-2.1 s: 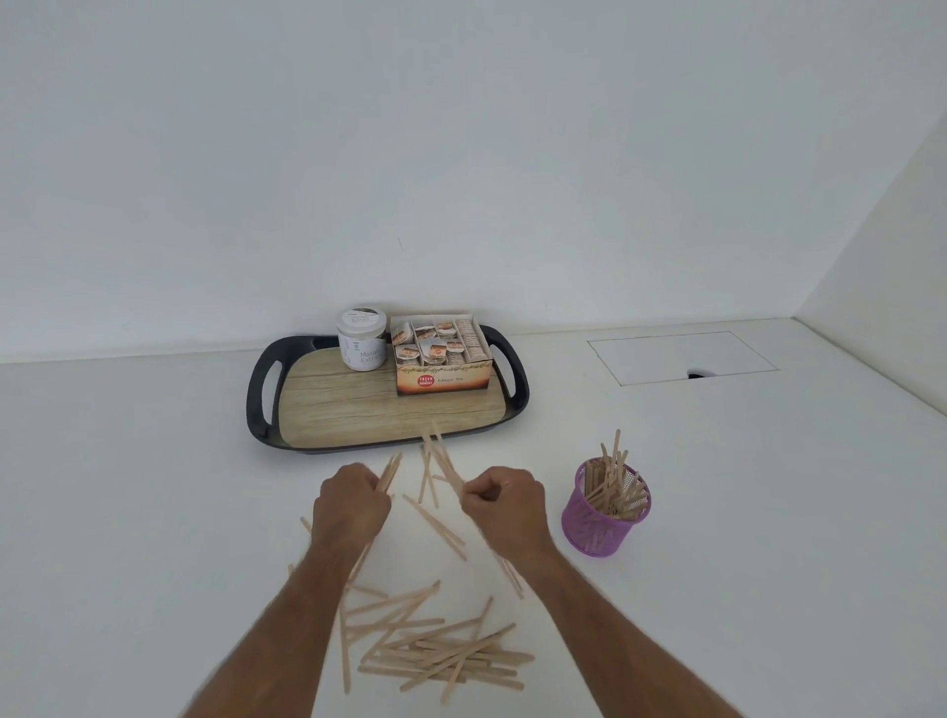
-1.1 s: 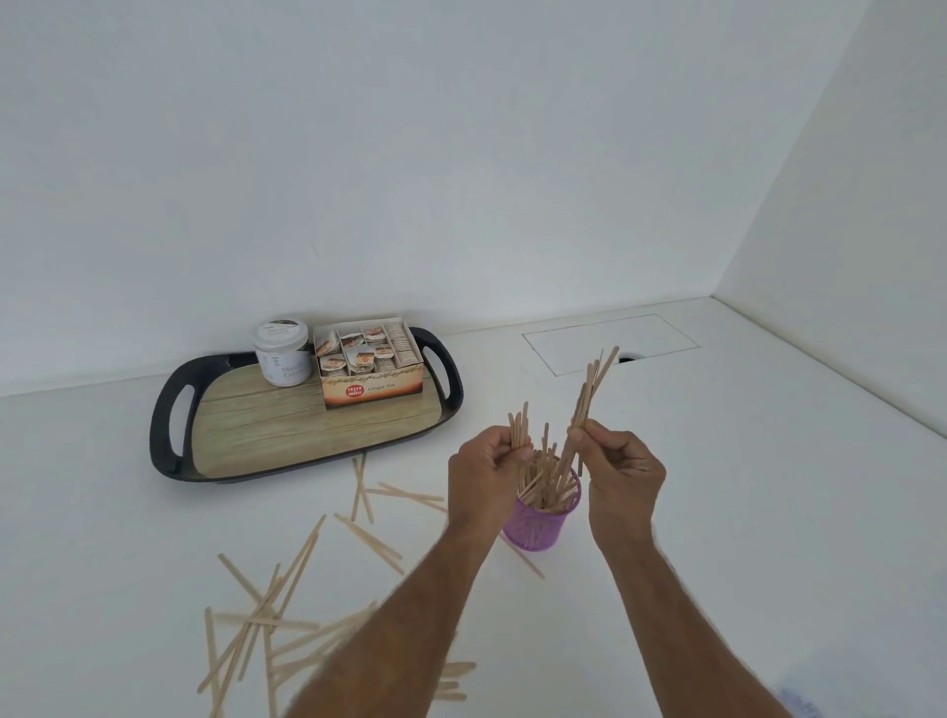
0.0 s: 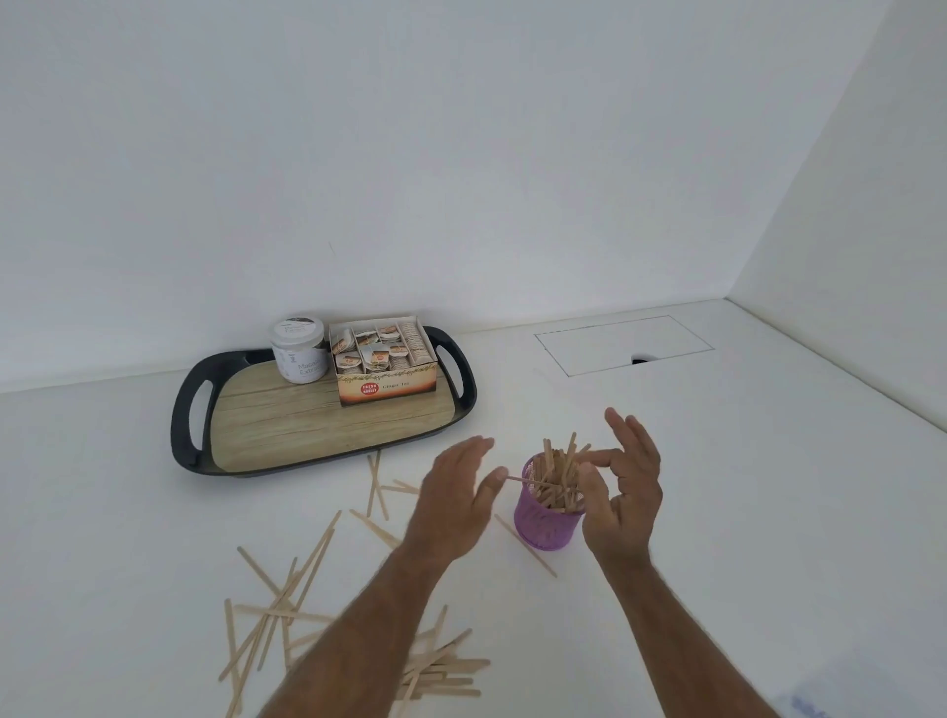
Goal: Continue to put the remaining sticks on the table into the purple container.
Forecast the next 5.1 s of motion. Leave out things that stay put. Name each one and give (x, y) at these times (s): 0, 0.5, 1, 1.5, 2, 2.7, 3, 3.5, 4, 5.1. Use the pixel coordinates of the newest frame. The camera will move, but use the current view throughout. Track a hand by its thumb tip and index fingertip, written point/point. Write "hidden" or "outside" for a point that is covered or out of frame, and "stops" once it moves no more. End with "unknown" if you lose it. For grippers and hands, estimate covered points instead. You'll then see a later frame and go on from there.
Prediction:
bunch of wooden sticks: hidden hidden hidden hidden (390, 560) (394, 561) (402, 558) (424, 536) (432, 495) (603, 410)
bunch of wooden sticks: hidden hidden hidden hidden (303, 581) (339, 557) (341, 545) (341, 542) (343, 525) (336, 541)
left hand: (499, 467)/(489, 437) (440, 529)/(412, 484) (401, 530)/(396, 509) (300, 701)/(309, 551) (321, 601)/(310, 542) (396, 578)/(331, 546) (370, 566)/(326, 550) (388, 527)/(306, 536) (356, 532)/(330, 532) (344, 530)/(352, 528)
right hand: (591, 462)/(580, 464) (436, 579)/(477, 510) (381, 662)/(412, 536) (375, 660)/(389, 554) (393, 591)/(398, 539) (411, 571)/(421, 584) (416, 560)/(419, 560) (434, 539)/(438, 552) (438, 512)/(436, 517) (599, 425)/(589, 416)

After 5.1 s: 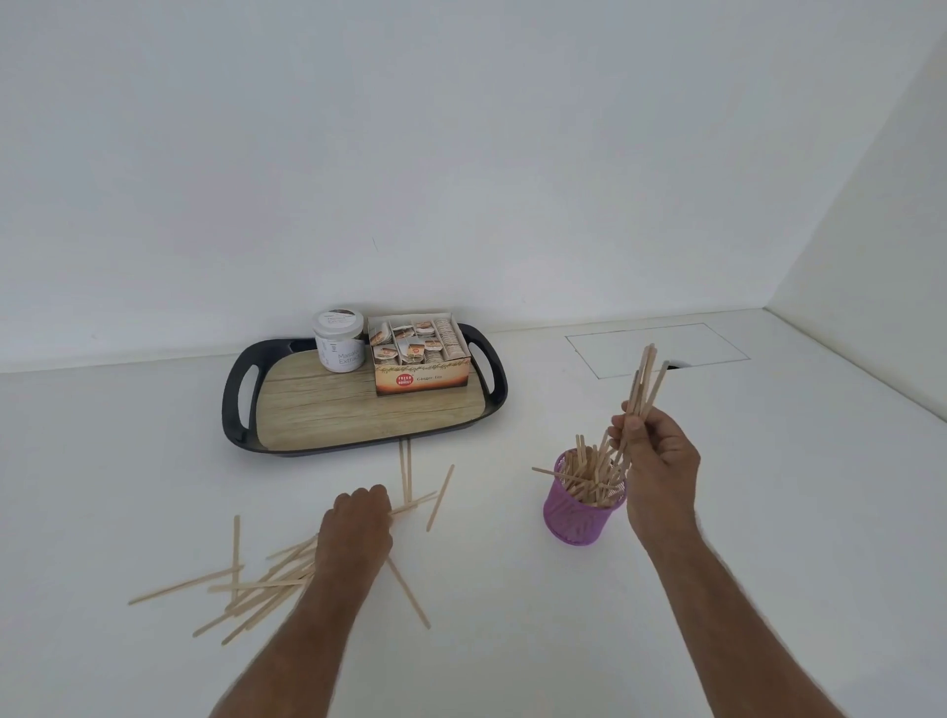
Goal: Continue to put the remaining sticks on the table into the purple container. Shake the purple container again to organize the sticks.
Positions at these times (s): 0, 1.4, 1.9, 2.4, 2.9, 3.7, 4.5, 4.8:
purple mesh container: (583, 502) (583, 502) (583, 502) (587, 504) (586, 505) (585, 508) (565, 493) (555, 498)
bunch of wooden sticks: (636, 409) (612, 470) hidden hidden hidden hidden hidden hidden
bunch of wooden sticks: (370, 521) (547, 384) (566, 427) hidden hidden hidden hidden hidden
left hand: (378, 511)/(385, 510) (551, 375)/(557, 367) (567, 432)/(574, 424) (564, 449)/(533, 430) (561, 465)/(566, 430) (575, 477)/(586, 452) (337, 538)/(305, 494) (333, 536)/(304, 492)
right hand: (631, 424)/(622, 413) (625, 472)/(627, 454) (631, 468)/(646, 447) (557, 527)/(603, 477) (541, 524)/(586, 485) (540, 528)/(582, 485) (532, 531)/(572, 486) (532, 529)/(570, 483)

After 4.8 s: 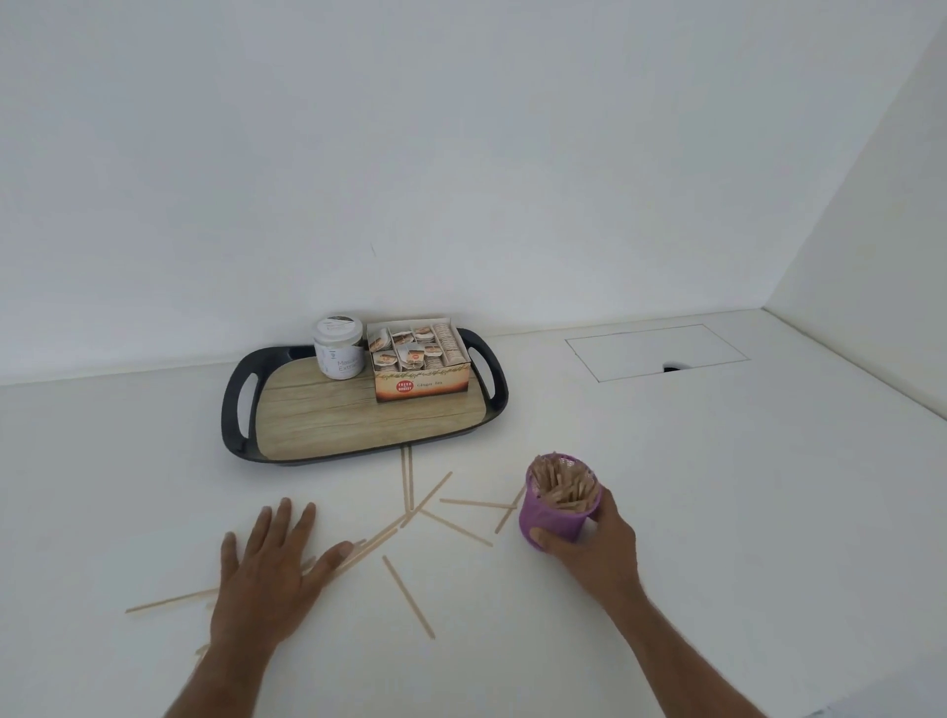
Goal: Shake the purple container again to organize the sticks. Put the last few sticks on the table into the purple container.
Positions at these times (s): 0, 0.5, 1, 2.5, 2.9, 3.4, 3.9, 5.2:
purple mesh container: (558, 505) (568, 506) (571, 508) (579, 502) stops
left hand: (335, 547)/(305, 502) (336, 546)/(306, 504) (335, 546)/(305, 503) (335, 545)/(305, 502) (334, 548)/(311, 511) (380, 544)/(369, 503) (365, 571)/(352, 519) (346, 566)/(340, 552)
right hand: (535, 536)/(573, 489) (541, 540)/(578, 497) (546, 547)/(580, 499) (554, 540)/(586, 494) (583, 520)/(626, 506) (450, 543)/(488, 487) (442, 548)/(425, 515) (426, 527)/(419, 475)

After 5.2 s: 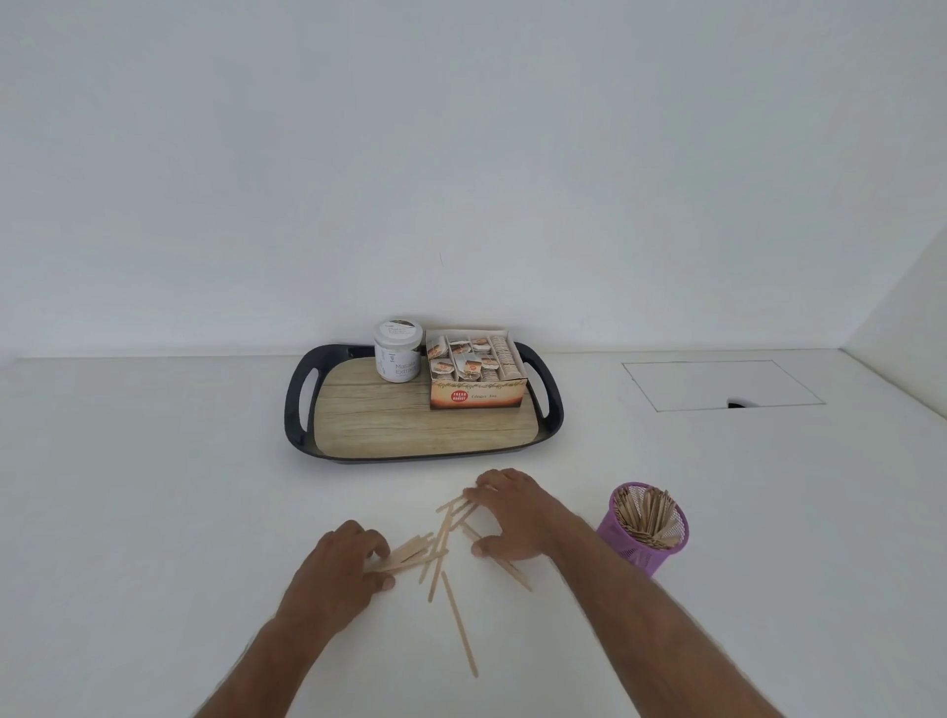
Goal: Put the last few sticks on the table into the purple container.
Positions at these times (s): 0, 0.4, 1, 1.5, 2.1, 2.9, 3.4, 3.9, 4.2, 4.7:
bunch of wooden sticks: (394, 558) (394, 559) (395, 565) (397, 559) (414, 517) (513, 501) (631, 458) (649, 505) hidden hidden
bunch of wooden sticks: (481, 526) (480, 513) (484, 523) (490, 521) (506, 514) (590, 490) (694, 472) (673, 500) (671, 498) hidden
left hand: (393, 573)/(389, 557) (385, 562)/(388, 558) (385, 563)/(387, 562) (380, 558)/(393, 557) (417, 531)/(428, 532) (514, 515)/(525, 506) (637, 476)/(637, 467) (652, 502)/(648, 483) (643, 490)/(638, 477) (636, 496)/(640, 490)
right hand: (473, 543)/(469, 489) (490, 514)/(487, 517) (494, 525)/(502, 523) (503, 526)/(499, 528) (503, 505)/(503, 503) (583, 488)/(574, 488) (683, 482)/(678, 485) (674, 513)/(663, 502) (682, 512)/(679, 491) (665, 504)/(645, 493)

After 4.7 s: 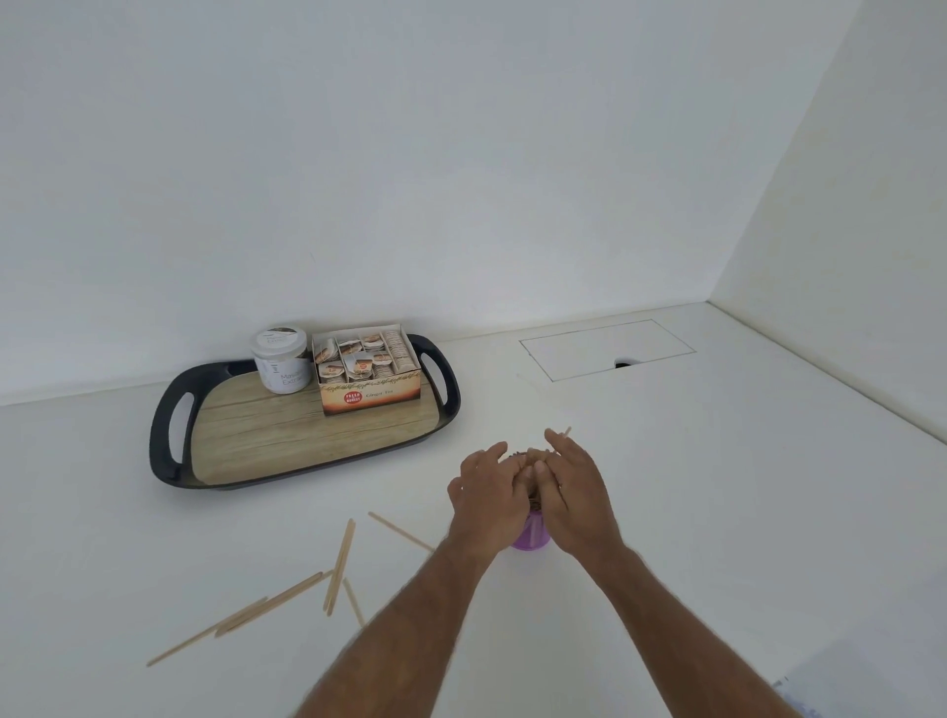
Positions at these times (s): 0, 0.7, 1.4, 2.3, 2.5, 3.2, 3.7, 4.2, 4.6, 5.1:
bunch of wooden sticks: (252, 613) (252, 613) (253, 611) (267, 567) (274, 555) (287, 568) (294, 567) (301, 562) (276, 542) (289, 542)
bunch of wooden sticks: hidden hidden (396, 538) (399, 545) (392, 554) (373, 577) (360, 571) (345, 565) (348, 547) (349, 553)
left hand: (521, 465)/(528, 458) (380, 498)/(377, 483) (243, 647)/(217, 629) (238, 592)/(244, 587) (237, 592)/(269, 590) (283, 584)/(269, 593) (278, 586)/(275, 594) (273, 585)/(269, 590) (259, 571)/(253, 576) (269, 562)/(267, 562)
right hand: (548, 467)/(531, 461) (423, 515)/(412, 500) (399, 538)/(409, 545) (413, 565)/(399, 557) (399, 586)/(393, 593) (382, 588)/(388, 588) (396, 571)/(380, 566) (326, 577)/(366, 577) (363, 560)/(368, 554) (371, 564)/(374, 564)

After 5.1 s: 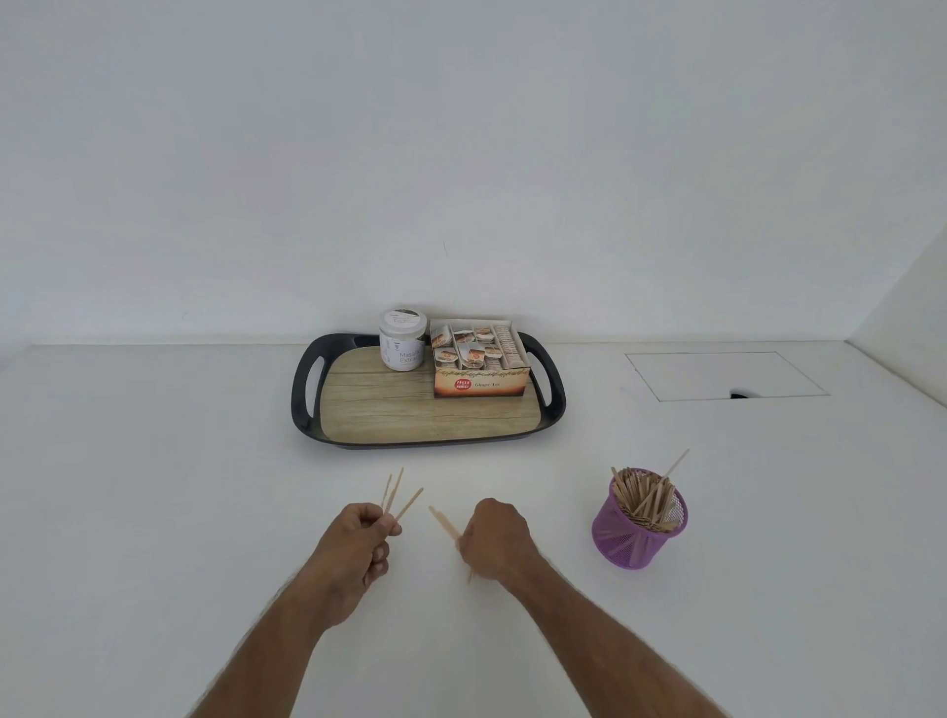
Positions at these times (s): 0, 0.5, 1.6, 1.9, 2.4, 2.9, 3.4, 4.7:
bunch of wooden sticks: (392, 508) (390, 506) (409, 516) (389, 496) (400, 499) (444, 511) (450, 524) hidden
bunch of wooden sticks: (453, 530) (454, 529) (453, 530) (477, 504) (495, 517) (489, 495) (483, 494) hidden
left hand: (386, 521)/(385, 521) (381, 515)/(391, 500) (401, 518)/(392, 531) (387, 502)/(387, 517) (401, 506)/(420, 520) (441, 529)/(456, 548) (455, 525)/(461, 555) (461, 491)/(470, 541)
right hand: (472, 545)/(474, 545) (480, 543)/(472, 533) (479, 538)/(474, 529) (485, 521)/(487, 528) (498, 531)/(476, 529) (463, 486)/(454, 503) (462, 503)/(464, 523) (541, 480)/(529, 543)

